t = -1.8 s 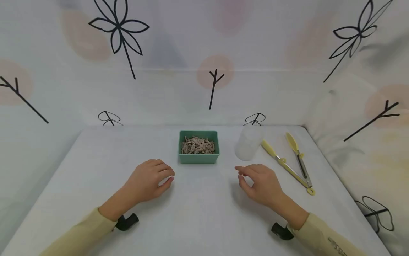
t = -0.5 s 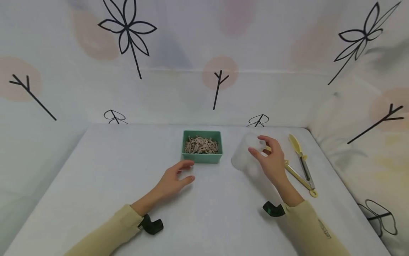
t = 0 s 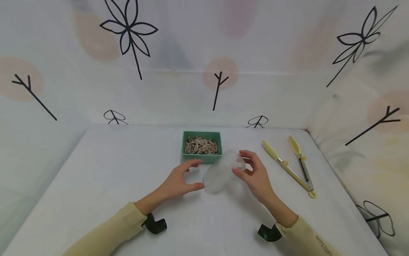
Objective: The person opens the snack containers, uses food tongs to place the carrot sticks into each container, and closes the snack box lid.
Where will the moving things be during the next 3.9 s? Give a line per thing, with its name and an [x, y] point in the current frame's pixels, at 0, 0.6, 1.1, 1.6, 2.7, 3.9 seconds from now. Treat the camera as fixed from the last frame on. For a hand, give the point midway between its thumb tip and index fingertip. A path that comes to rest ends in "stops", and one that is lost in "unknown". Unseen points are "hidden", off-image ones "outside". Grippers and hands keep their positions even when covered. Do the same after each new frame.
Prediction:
clear plastic jar: [220, 174] [205, 177] [206, 179] [206, 180] [199, 185] [203, 173]
round clear plastic lid: [235, 161] [219, 169] [219, 171] [218, 171] [217, 175] [217, 166]
left hand: [209, 173] [214, 177] stops
right hand: [242, 160] [228, 168] [222, 164] [219, 164] [221, 166] [220, 163]

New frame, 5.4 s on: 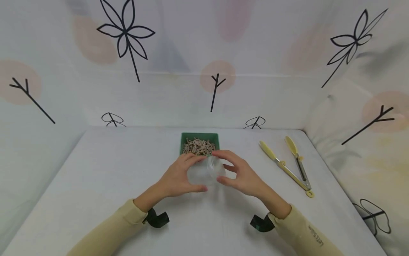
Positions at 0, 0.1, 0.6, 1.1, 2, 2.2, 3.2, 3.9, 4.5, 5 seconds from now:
clear plastic jar: [202, 173] [202, 172] [200, 173] [199, 176] [188, 178] stops
round clear plastic lid: [216, 168] [216, 167] [221, 165] [226, 173] [231, 181] stops
yellow food tongs: [291, 166] [291, 166] [291, 166] [291, 166] [291, 166] [291, 166] [291, 166] [290, 166] [289, 163] [280, 154]
left hand: [212, 174] [212, 174] [210, 175] [205, 174] [196, 177] [195, 178] [194, 171] stops
right hand: [219, 164] [220, 163] [223, 163] [230, 172] [237, 180] [238, 182] [280, 157] [291, 156] [291, 154] [279, 148]

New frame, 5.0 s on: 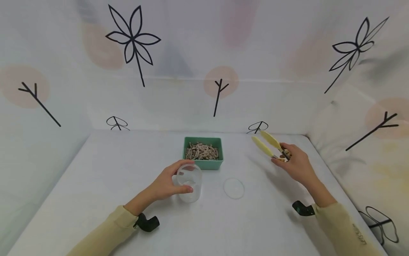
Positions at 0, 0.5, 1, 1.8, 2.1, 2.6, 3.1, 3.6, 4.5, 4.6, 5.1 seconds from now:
clear plastic jar: [189, 183] [190, 183] [189, 183] [190, 183] [189, 183] [190, 182] [189, 182] [191, 178] [188, 171] stops
yellow food tongs: [284, 158] [257, 151] [235, 150] [229, 148] [228, 148] [229, 147] [227, 146] [233, 143] [236, 136] [237, 135] [231, 138]
bunch of brownish snack sticks: hidden hidden hidden hidden hidden hidden [204, 148] [206, 144] [205, 138] [204, 137] [196, 147]
left hand: [199, 176] [198, 176] [198, 176] [198, 176] [198, 176] [198, 176] [198, 176] [198, 171] [194, 164] stops
right hand: [282, 152] [253, 150] [231, 150] [226, 148] [226, 148] [228, 147] [228, 148] [234, 145] [240, 140] [240, 139] [235, 144]

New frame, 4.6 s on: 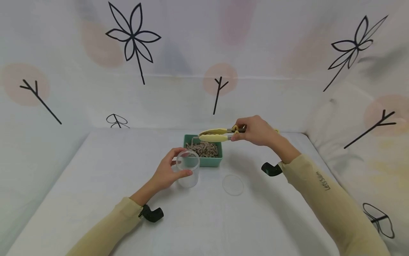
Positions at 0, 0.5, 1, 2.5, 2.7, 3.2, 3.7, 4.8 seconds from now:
yellow food tongs: [236, 133] [231, 136] [221, 141] [222, 144] [222, 143] [228, 140] [233, 137] [239, 132]
bunch of brownish snack sticks: [204, 135] [196, 145] [190, 156] [188, 180] stops
bunch of brownish snack sticks: hidden hidden hidden hidden [202, 150] [201, 147] [203, 142] [205, 137]
right hand: [240, 137] [234, 142] [224, 150] [225, 145] [224, 145] [230, 143] [236, 140] [242, 135]

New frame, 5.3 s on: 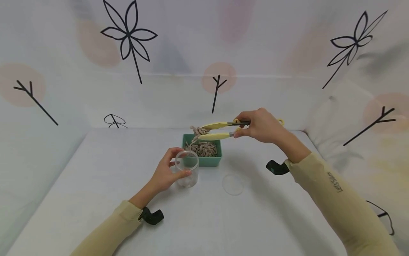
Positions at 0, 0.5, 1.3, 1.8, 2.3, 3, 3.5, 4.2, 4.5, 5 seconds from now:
yellow food tongs: [237, 129] [230, 135] [221, 141] [213, 140] [213, 142] [222, 139] [235, 134] [227, 140] [227, 141] [228, 137]
bunch of brownish snack sticks: [199, 133] [189, 146] [184, 157] [183, 159] [184, 160] [187, 171] hidden hidden hidden hidden
right hand: [241, 131] [233, 140] [224, 147] [217, 145] [216, 148] [224, 145] [237, 137] [229, 143] [229, 144] [232, 140]

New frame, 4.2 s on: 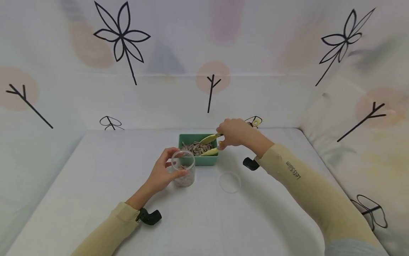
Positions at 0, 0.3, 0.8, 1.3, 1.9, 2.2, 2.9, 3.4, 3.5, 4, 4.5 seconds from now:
yellow food tongs: [223, 139] [222, 140] [224, 136] [227, 132] [227, 128] [219, 132] [213, 145] [218, 142] [220, 141] [227, 137] [226, 139]
bunch of brownish snack sticks: hidden [202, 149] [198, 144] [198, 139] [196, 133] [186, 142] [181, 157] [183, 170] hidden hidden hidden
right hand: [224, 142] [225, 143] [228, 139] [230, 136] [230, 131] [223, 137] [216, 150] [219, 144] [221, 142] [228, 137] [225, 139]

